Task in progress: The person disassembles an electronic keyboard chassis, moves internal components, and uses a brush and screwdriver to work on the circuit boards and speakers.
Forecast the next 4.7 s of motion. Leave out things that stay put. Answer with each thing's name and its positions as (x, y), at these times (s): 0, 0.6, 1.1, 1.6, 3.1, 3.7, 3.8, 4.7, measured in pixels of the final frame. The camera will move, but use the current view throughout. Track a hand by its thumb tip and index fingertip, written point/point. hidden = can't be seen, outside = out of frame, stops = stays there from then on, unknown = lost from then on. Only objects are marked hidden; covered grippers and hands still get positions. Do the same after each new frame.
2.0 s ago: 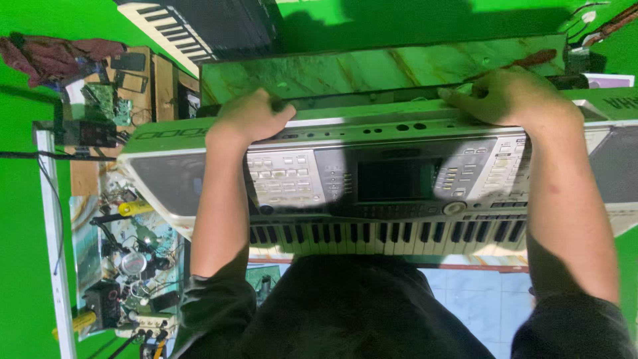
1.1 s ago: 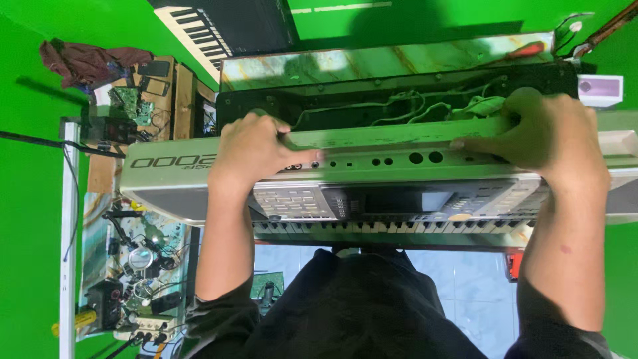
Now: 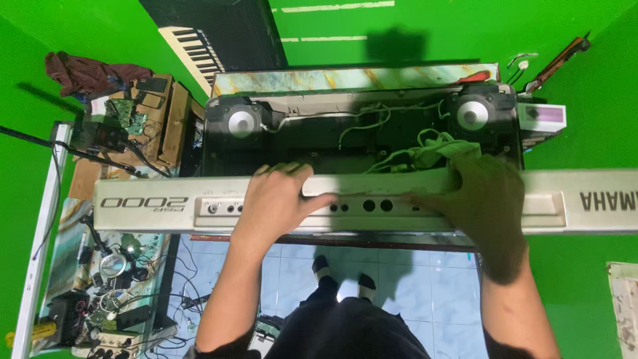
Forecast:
silver Yamaha keyboard upper case: (369, 202) (366, 239) (367, 256) (368, 268) (371, 280) stops
left hand: (334, 201)/(307, 181) (339, 252)/(299, 231) (340, 277)/(299, 264) (342, 298)/(300, 286) (341, 333)/(302, 325) (342, 343)/(304, 331) (340, 344)/(305, 331) (332, 341)/(317, 315)
right hand: (406, 200)/(447, 172) (410, 248)/(461, 236) (408, 278)/(458, 265) (419, 298)/(458, 283) (462, 316)/(467, 299) (449, 330)/(451, 315) (454, 326)/(456, 310) (439, 329)/(451, 313)

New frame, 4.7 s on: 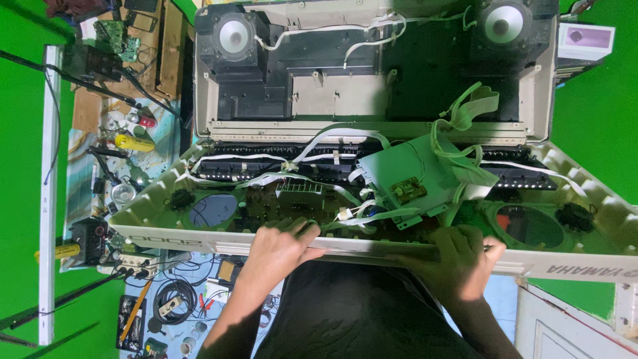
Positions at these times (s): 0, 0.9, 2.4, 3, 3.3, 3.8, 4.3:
silver Yamaha keyboard upper case: (371, 202) (372, 204) (361, 213) (369, 196) (374, 192) (378, 200) (378, 201)
left hand: (324, 252)/(311, 229) (325, 252)/(316, 229) (320, 258)/(323, 242) (339, 143)/(342, 142) (347, 144)/(346, 144) (349, 147)/(349, 148) (351, 148)/(353, 140)
right hand: (433, 249)/(448, 235) (397, 261)/(426, 244) (352, 259)/(362, 245) (355, 252)/(372, 247) (347, 249)/(396, 238) (348, 255)/(377, 247) (344, 248)/(416, 261)

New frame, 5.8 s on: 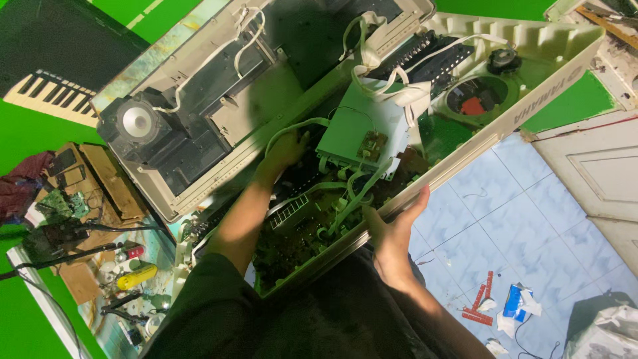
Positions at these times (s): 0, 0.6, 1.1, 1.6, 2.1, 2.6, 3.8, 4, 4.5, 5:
silver Yamaha keyboard upper case: (354, 168) (379, 184) (395, 202) (405, 238) (491, 286) (613, 343) (593, 269) (567, 256) (528, 236) (510, 226)
left hand: (309, 136)/(302, 134) (327, 151)/(315, 140) (345, 163)/(340, 146) (372, 184)/(370, 167) (484, 210)/(487, 184) outside outside (604, 219)/(622, 208) (557, 211)/(571, 204) (533, 202)/(546, 197)
right hand: (368, 211)/(426, 186) (404, 236)/(459, 206) (421, 270)/(484, 243) (416, 318)/(481, 306) outside outside (554, 303)/(567, 314) (537, 287)/(546, 296) (506, 263)/(509, 269) (492, 249)/(495, 256)

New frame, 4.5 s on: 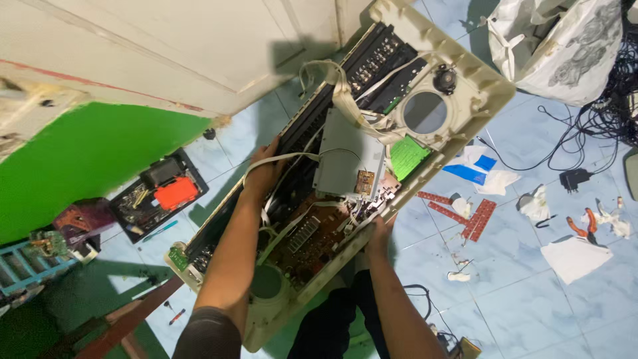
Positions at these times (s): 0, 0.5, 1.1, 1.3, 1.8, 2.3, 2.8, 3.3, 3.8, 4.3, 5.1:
silver Yamaha keyboard upper case: (337, 179) (335, 171) (345, 167) (346, 168) (333, 163) stops
left hand: (289, 155)/(281, 132) (294, 151)/(288, 132) (295, 145)/(297, 127) (295, 147)/(296, 128) (307, 175)/(299, 161) outside unknown
right hand: (378, 217)/(392, 201) (366, 197)/(381, 185) (368, 193)/(383, 183) (369, 192)/(384, 183) (365, 207)/(377, 191) outside/(452, 341) unknown

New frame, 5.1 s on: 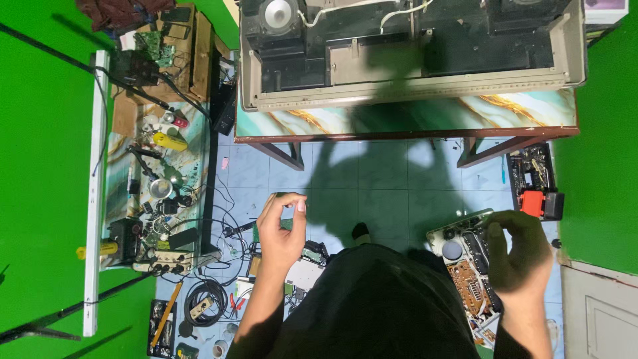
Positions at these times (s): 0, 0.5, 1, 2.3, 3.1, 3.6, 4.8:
white speaker cable: (414, 8) (414, 8) (414, 8) outside (433, 9) (443, 5) outside
left hand: (301, 202)/(300, 198) (327, 139)/(326, 127) (363, 48)/(360, 39) (390, 14)/(379, 11) (420, 27)/(415, 32) (435, 17)/(426, 24) (338, 29)/(320, 11)
right hand: (495, 226)/(499, 216) (474, 141)/(479, 127) (496, 30)/(502, 8) outside outside outside outside

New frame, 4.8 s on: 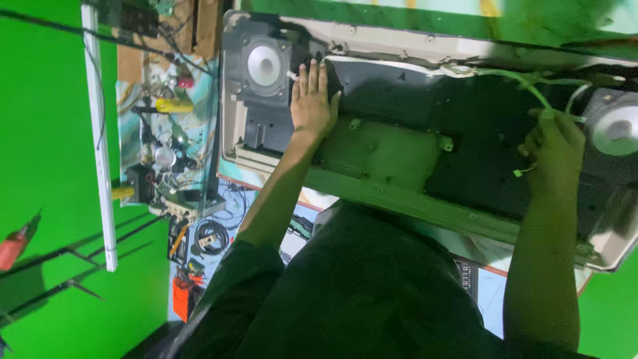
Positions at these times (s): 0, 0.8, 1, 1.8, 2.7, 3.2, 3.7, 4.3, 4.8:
white speaker cable: (518, 80) (451, 104) (451, 108) (415, 97) (449, 113) (463, 85) (498, 68) (487, 72) (442, 106)
left hand: (340, 93)/(322, 62) (446, 148)/(448, 136) (445, 144)/(449, 143) (408, 128)/(414, 117) (379, 187)/(384, 184) (413, 199)/(417, 195) (367, 99)/(365, 75) (365, 117)/(363, 90) (422, 154)/(415, 127)
right hand: (542, 110)/(530, 115) (447, 171)/(444, 160) (424, 191)/(422, 183) (416, 178)/(417, 171) (416, 180)/(415, 174) (420, 165)/(426, 159) (466, 148)/(471, 140) (464, 151)/(469, 146) (409, 201)/(410, 192)

